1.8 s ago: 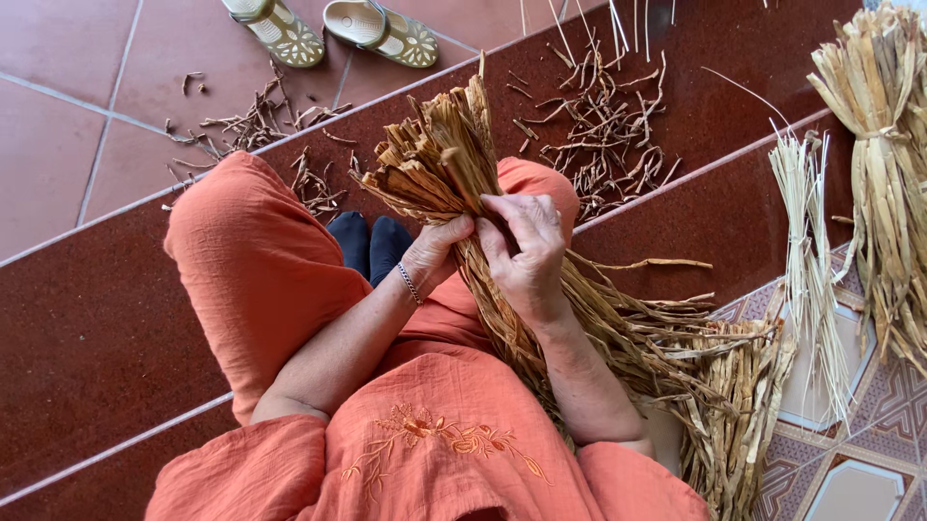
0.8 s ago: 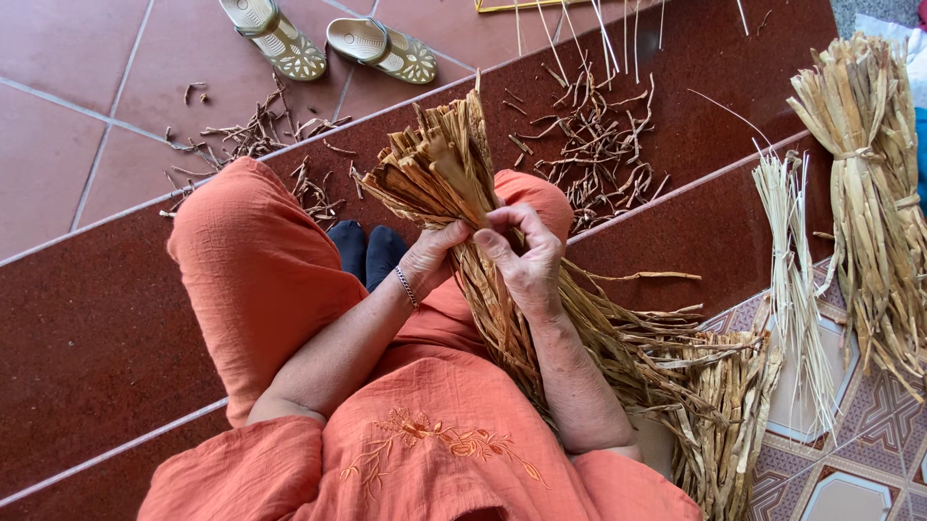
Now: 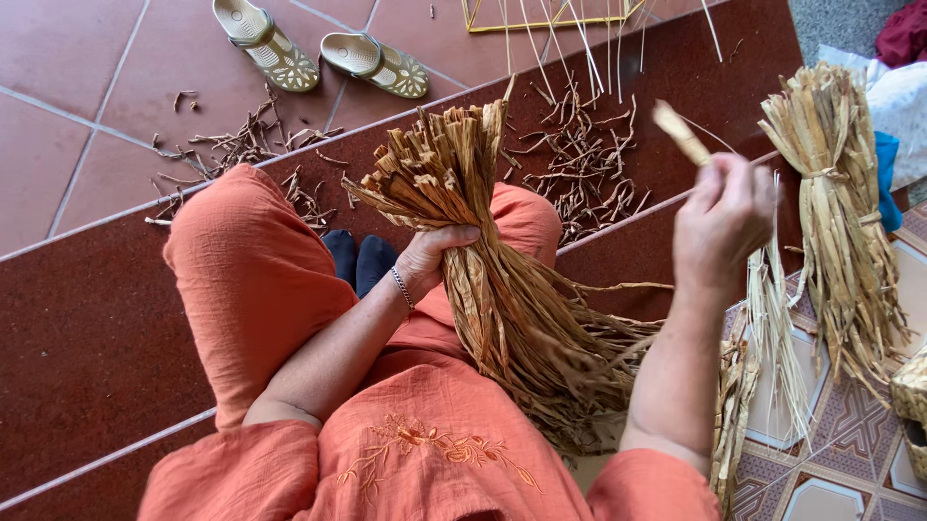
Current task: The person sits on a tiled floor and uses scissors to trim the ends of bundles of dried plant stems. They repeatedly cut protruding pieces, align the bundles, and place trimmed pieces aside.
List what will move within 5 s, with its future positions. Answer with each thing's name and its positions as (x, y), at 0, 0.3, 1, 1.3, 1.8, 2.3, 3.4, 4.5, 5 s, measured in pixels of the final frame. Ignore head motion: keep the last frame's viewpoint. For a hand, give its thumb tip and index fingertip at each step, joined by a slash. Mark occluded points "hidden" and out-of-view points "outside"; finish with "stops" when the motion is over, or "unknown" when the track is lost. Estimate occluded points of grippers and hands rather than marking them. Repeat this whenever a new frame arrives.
thick bundle of dried brown stems: (495, 297) (499, 296) (492, 277) (472, 140) outside (430, 217) (464, 228) (456, 207) (469, 199)
single dried binding stem: (688, 142) (511, 182) (521, 181) (630, 18) (659, 49) (553, 245) (553, 247) (537, 244) (560, 226)
left hand: (471, 231)/(479, 219) (473, 233)/(482, 217) (463, 200)/(473, 178) outside (601, 50)/outside (525, 272)/(539, 223) (552, 258)/(555, 251) (552, 209)/(554, 190) (546, 206)/(558, 143)
right hand: (705, 158)/(703, 164) (532, 180)/(525, 179) (555, 194)/(559, 187) (678, 83)/(695, 60) (677, 90)/(693, 79) (580, 264)/(579, 257) (562, 229)/(581, 233) (522, 298)/(528, 294) (569, 271)/(564, 245)

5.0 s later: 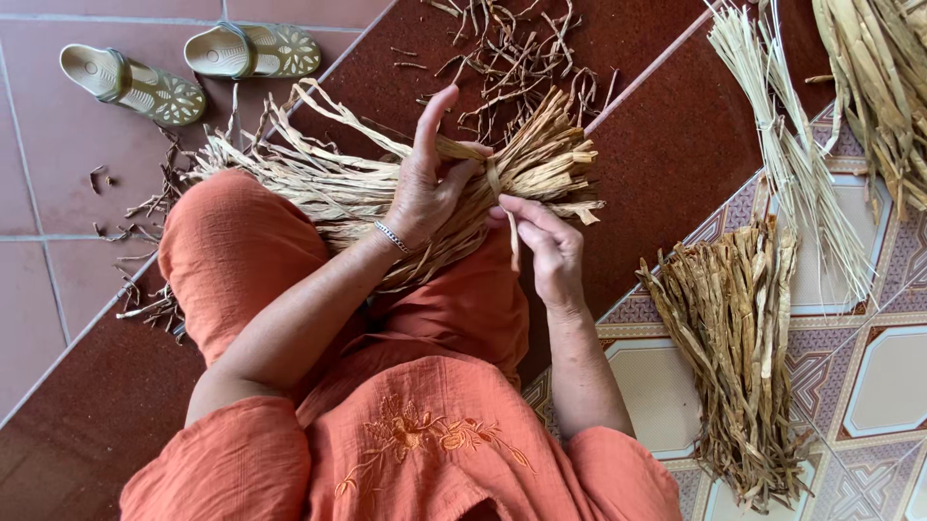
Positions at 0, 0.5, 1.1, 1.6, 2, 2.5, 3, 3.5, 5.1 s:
thick bundle of dried brown stems: (380, 195) (374, 190) (372, 186) (373, 214) (379, 218) (379, 216) (366, 223) (366, 228) (293, 98)
single dried binding stem: (494, 182) (499, 180) (508, 165) (509, 171) (507, 171) (505, 165) (494, 168) (497, 178) hidden
left hand: (471, 165)/(448, 91) (485, 178)/(493, 164) (478, 194)/(482, 139) (491, 239)/(466, 172) (493, 233)/(469, 166) (488, 227)/(469, 165) (477, 231)/(454, 169) (473, 234)/(450, 167) (200, 66)/outside
right hand: (524, 226)/(508, 201) (491, 202)/(492, 191) (519, 178)/(526, 170) (517, 197)/(528, 180) (524, 178)/(529, 159) (525, 174)/(519, 178) (497, 178)/(506, 169) (500, 194)/(510, 171) (181, 284)/(243, 76)

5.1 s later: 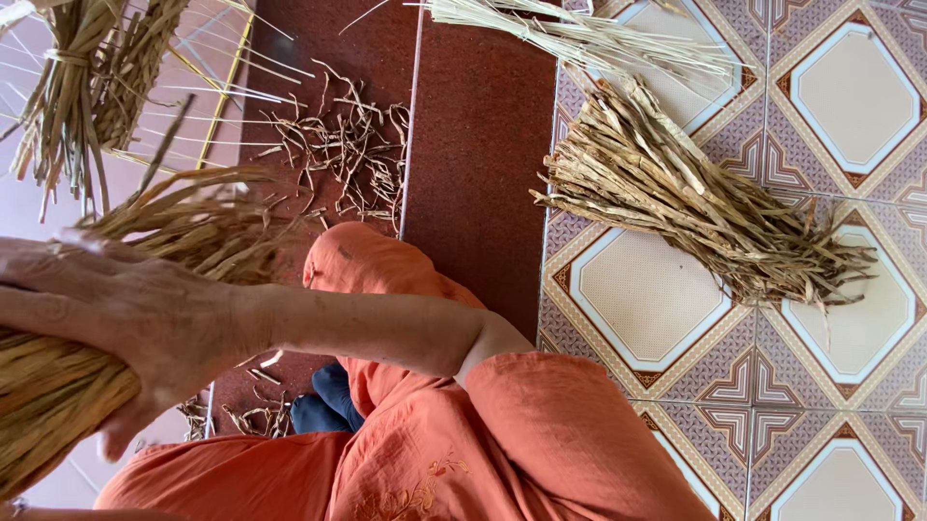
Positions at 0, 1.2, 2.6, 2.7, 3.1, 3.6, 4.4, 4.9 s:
thick bundle of dried brown stems: (101, 289) outside hidden hidden hidden outside stops
smaller bundle of dried tan stems: (688, 203) (688, 203) (682, 240) (680, 235) (681, 225) (542, 214) (520, 214) (520, 214)
left hand: (74, 318)/(1, 287) (314, 298)/(289, 269) (305, 293)/(295, 276) (307, 291)/(297, 276) (306, 293)/(301, 279) (379, 277)/(377, 265) (437, 283)/(440, 271) (434, 286)/(437, 272)
right hand: (117, 464)/(4, 300) (611, 7)/outside (574, 286)/(612, 189) (577, 277)/(612, 181) (580, 219)/(602, 167) (456, 218)/(472, 149) (475, 140)/(476, 142) (473, 147)/(482, 153)

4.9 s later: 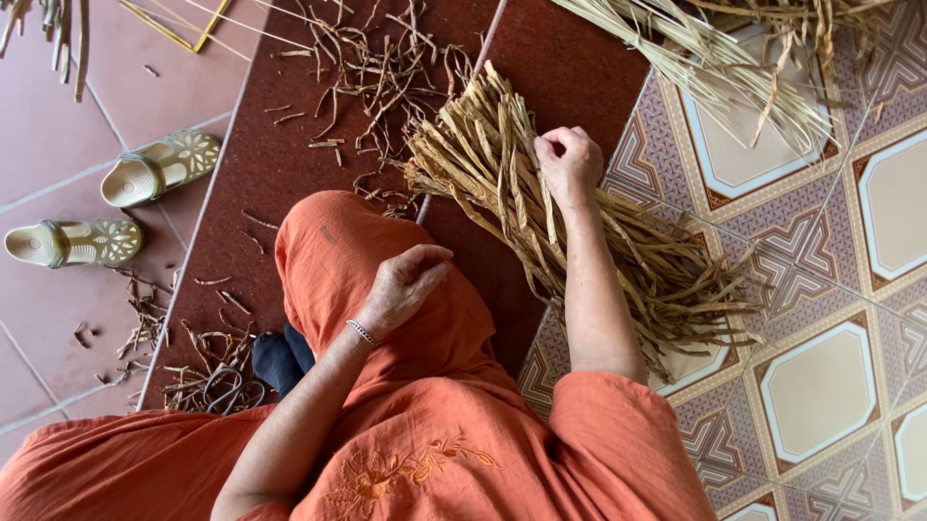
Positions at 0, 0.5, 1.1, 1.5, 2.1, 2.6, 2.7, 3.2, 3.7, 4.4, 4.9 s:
smaller bundle of dried tan stems: (558, 224) (558, 224) (558, 224) (558, 224) (556, 230) (561, 222) (563, 217) (573, 212) (515, 239) (453, 303) (452, 307)
long dried tan stem: (549, 210) (497, 229) (445, 314) (455, 315) (454, 319) (440, 325) (427, 320) (228, 272) (319, 285) (341, 360) (365, 221)
left hand: (443, 267)/(449, 253) (447, 252)/(462, 236) (426, 282)/(442, 279) (444, 288)/(456, 285) (436, 288)/(449, 282) (418, 293)/(432, 286) (396, 289)/(410, 280) (39, 319)/(60, 305) (238, 352)/(255, 343) (343, 395)/(335, 384) (370, 269)/(366, 257)
right hand: (528, 129)/(536, 138) (495, 215)/(495, 224) (475, 203)/(482, 194) (495, 142)/(571, 81) (444, 236)/(488, 117) (460, 196)/(513, 99) (468, 188)/(513, 104) (489, 147)/(510, 117) (507, 203)/(524, 159) (392, 280)/(387, 209) (378, 280)/(369, 250)

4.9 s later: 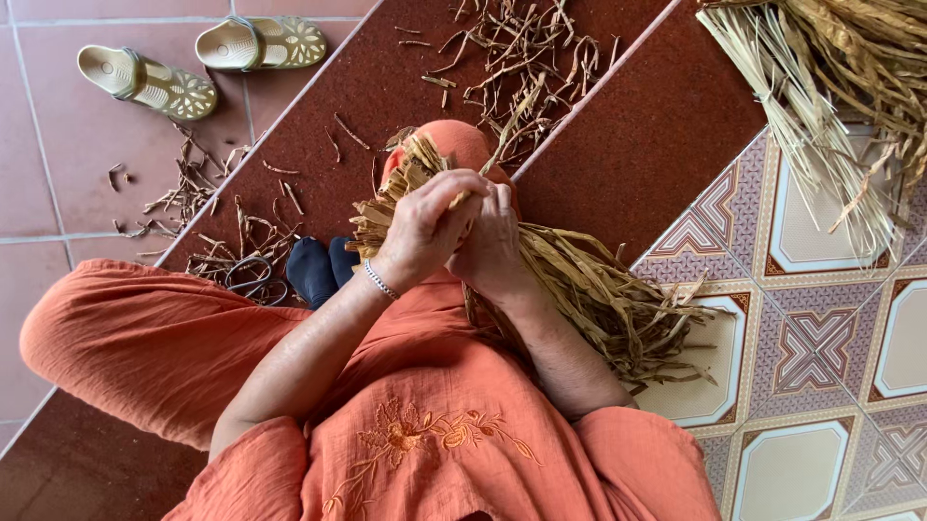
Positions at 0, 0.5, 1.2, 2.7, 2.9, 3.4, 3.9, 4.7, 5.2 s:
smaller bundle of dried tan stems: (536, 268) (511, 282) (511, 282) (507, 278) (501, 270) (501, 313) (505, 316) (516, 317) (512, 325)
long dried tan stem: (495, 156) (494, 138) (465, 185) (447, 241) (455, 237) (501, 286) (483, 275) hidden hidden
left hand: (478, 203)/(482, 190) (465, 191)/(467, 182) (464, 197)/(454, 171) (413, 262)/(427, 253) (412, 253)/(424, 239) (441, 245)/(456, 228) (434, 244)/(448, 229) (455, 278)/(452, 245) (421, 259)/(434, 239)
right hand: (446, 225)/(452, 193) (492, 169)/(484, 172) (474, 201)/(482, 199) (500, 168)/(486, 182) (511, 170)/(497, 189) (524, 259)/(507, 263) (482, 244)/(479, 223) (490, 255)/(474, 244) (467, 252)/(462, 243)

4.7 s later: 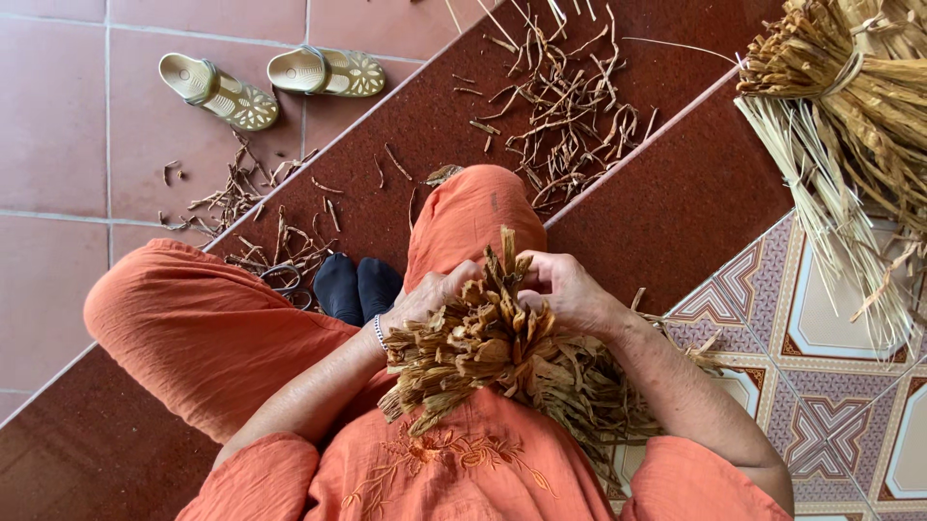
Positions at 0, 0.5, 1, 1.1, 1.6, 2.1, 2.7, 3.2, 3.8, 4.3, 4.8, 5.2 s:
smaller bundle of dried tan stems: (536, 362) (525, 369) (515, 362) (517, 360) (502, 352) (489, 352) (522, 300) (415, 186) (241, 350) (228, 394) (185, 411) (211, 412)
left hand: (478, 314)/(479, 281) (446, 290)/(460, 272) (451, 302)/(459, 280) (452, 302)/(460, 281) (439, 302)/(444, 277) (399, 330)/(401, 299) (430, 248)/(435, 221) (189, 240)/(214, 163) outside outside (141, 394)/(82, 359) (282, 402)/(177, 347)
right hand: (516, 298)/(502, 284) (494, 291)/(491, 281) (484, 285)/(468, 269) (485, 288)/(469, 270) (473, 285)/(471, 269) (474, 273)/(482, 270) (446, 355)/(439, 335) (565, 224)/(518, 183) (411, 88)/(336, 98) (240, 184)/(195, 218) (164, 195)/(124, 216) (137, 205)/(112, 232)

